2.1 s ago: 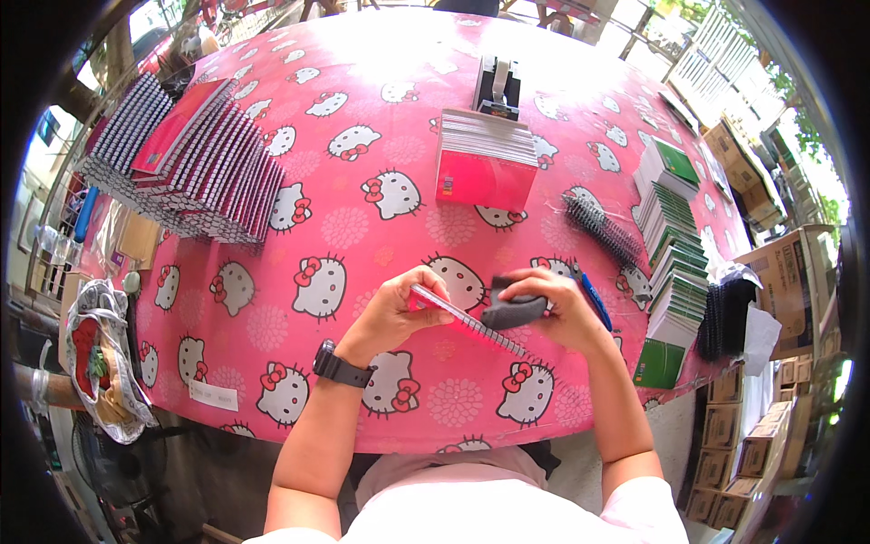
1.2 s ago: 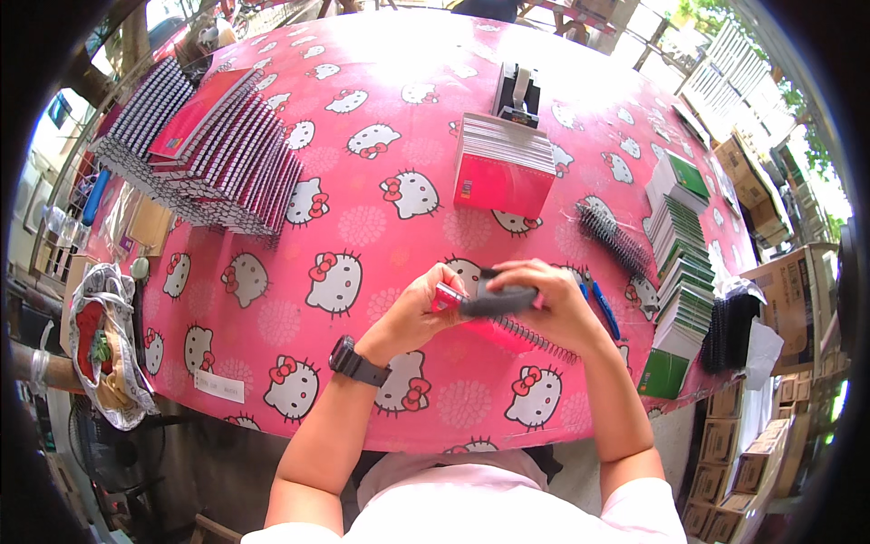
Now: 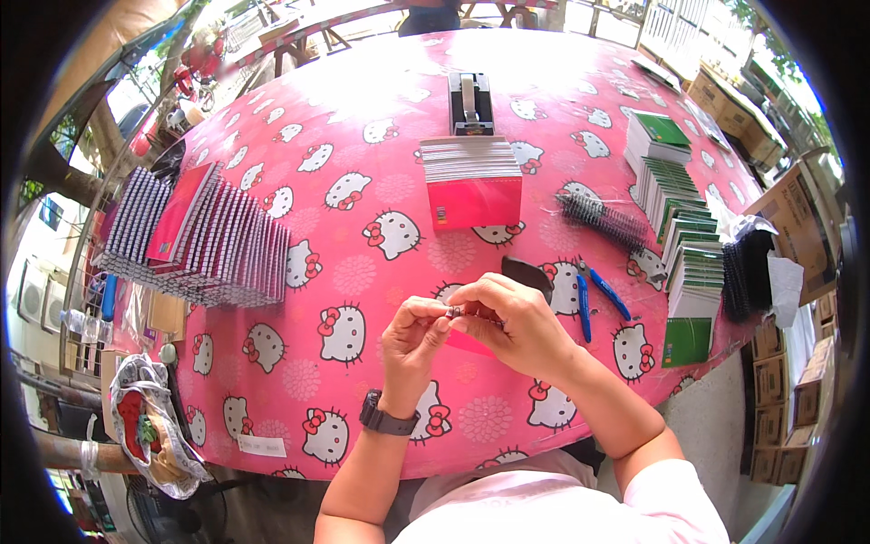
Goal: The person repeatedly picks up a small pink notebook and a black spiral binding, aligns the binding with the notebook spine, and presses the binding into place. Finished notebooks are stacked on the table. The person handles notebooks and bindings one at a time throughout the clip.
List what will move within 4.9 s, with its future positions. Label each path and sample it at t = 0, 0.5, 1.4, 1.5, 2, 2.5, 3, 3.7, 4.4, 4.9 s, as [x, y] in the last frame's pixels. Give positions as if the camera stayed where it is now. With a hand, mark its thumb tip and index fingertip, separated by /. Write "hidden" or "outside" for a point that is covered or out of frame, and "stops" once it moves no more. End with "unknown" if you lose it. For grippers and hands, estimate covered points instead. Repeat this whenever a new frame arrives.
pink notebook: [470, 336] [469, 349] [197, 184] [192, 184] [174, 216] stops
pink notebook: [474, 203] [474, 203] [474, 203] [470, 203] [448, 221] [447, 318] [433, 300] [432, 307] stops
black spiral binding: hidden hidden hidden hidden hidden hidden [603, 220] [526, 283] [517, 299] [512, 310]
left hand: [449, 322]/[444, 312] [458, 317]/[444, 307] [240, 172]/[238, 157] [232, 179]/[233, 161] [426, 222]/[397, 183] [447, 314]/[461, 297] [441, 297]/[457, 278] [438, 308]/[458, 288] [441, 312]/[462, 297] [457, 308]/[464, 286]
right hand: [451, 328]/[463, 310] [464, 315]/[469, 310] [489, 241]/[485, 223] [488, 206]/[483, 183] [478, 236]/[477, 223] [506, 296]/[504, 278] [601, 210]/[603, 204] [504, 289]/[496, 276] [497, 302]/[488, 292] [498, 303]/[479, 268]

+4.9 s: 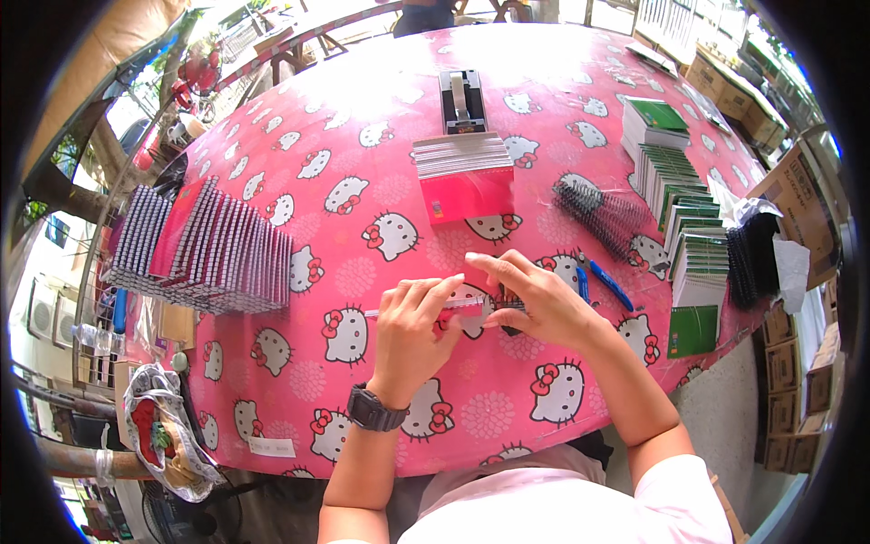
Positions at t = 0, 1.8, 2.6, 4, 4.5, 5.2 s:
black rubber pad: [511, 313] [478, 299] [501, 304] [496, 356] [513, 310] [487, 303]
black spiral binding: [511, 305] [518, 328] [530, 317] [504, 288] [538, 328] [518, 326]
left hand: [456, 305]/[462, 283] [464, 327]/[422, 253] [448, 313]/[427, 299] [442, 309]/[424, 297] [448, 319]/[427, 302] [449, 313]/[431, 297]
right hand: [497, 298]/[476, 264] [494, 307]/[482, 295] [528, 328]/[495, 289] [504, 387]/[485, 317] [531, 327]/[499, 297] [493, 305]/[480, 286]

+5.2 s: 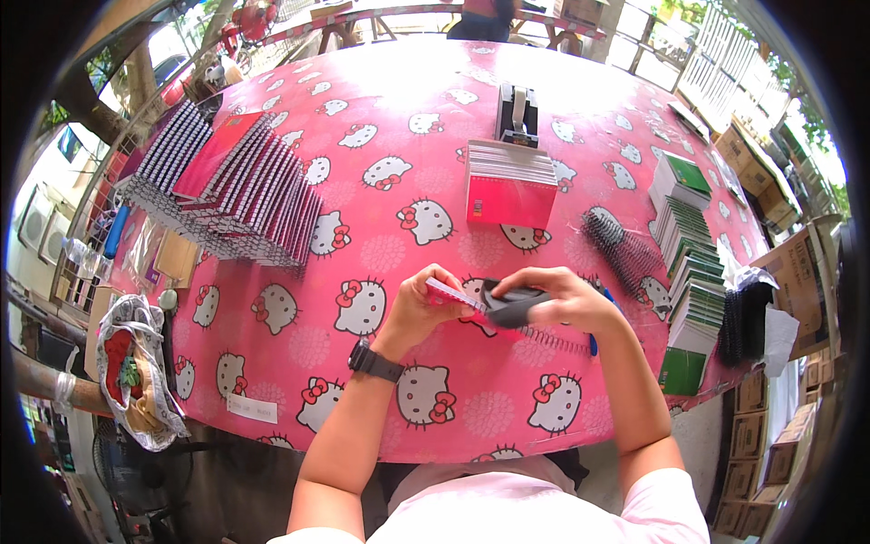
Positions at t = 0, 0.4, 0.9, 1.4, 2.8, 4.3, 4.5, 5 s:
black rubber pad: [513, 305] [506, 277] [511, 262] [522, 260] stops
pink notebook: [465, 301] [483, 317] [497, 318] [499, 317] [514, 328] [217, 152] stops
black spiral binding: [533, 333] [509, 308] [508, 308] [500, 299] hidden hidden hidden hidden
pink notebook: [511, 203] [511, 203] [511, 203] [511, 203] [511, 203] [512, 193] [502, 269] [489, 311]
left hand: [470, 309]/[456, 290] [452, 294]/[450, 271] [452, 293]/[458, 271] [466, 296]/[468, 284] [500, 274]/[486, 267] [371, 194]/[369, 151] [484, 289]/[509, 247] [483, 314]/[511, 291]
right hand: [523, 306]/[506, 289] [508, 285]/[491, 274] [499, 282]/[521, 235] [493, 305]/[492, 281] [515, 285]/[516, 265] [527, 186]/[533, 176] [507, 276]/[511, 259] [601, 250]/[609, 244]

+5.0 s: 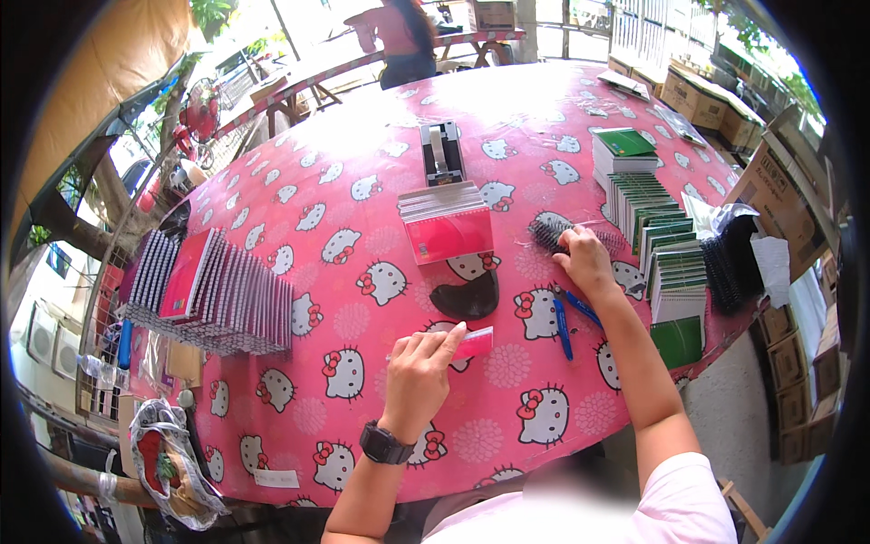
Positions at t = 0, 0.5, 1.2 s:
black spiral binding: hidden [566, 245] [521, 286]
right hand: [558, 250]/[564, 242] [550, 262]/[556, 255] [492, 295]/[482, 272]

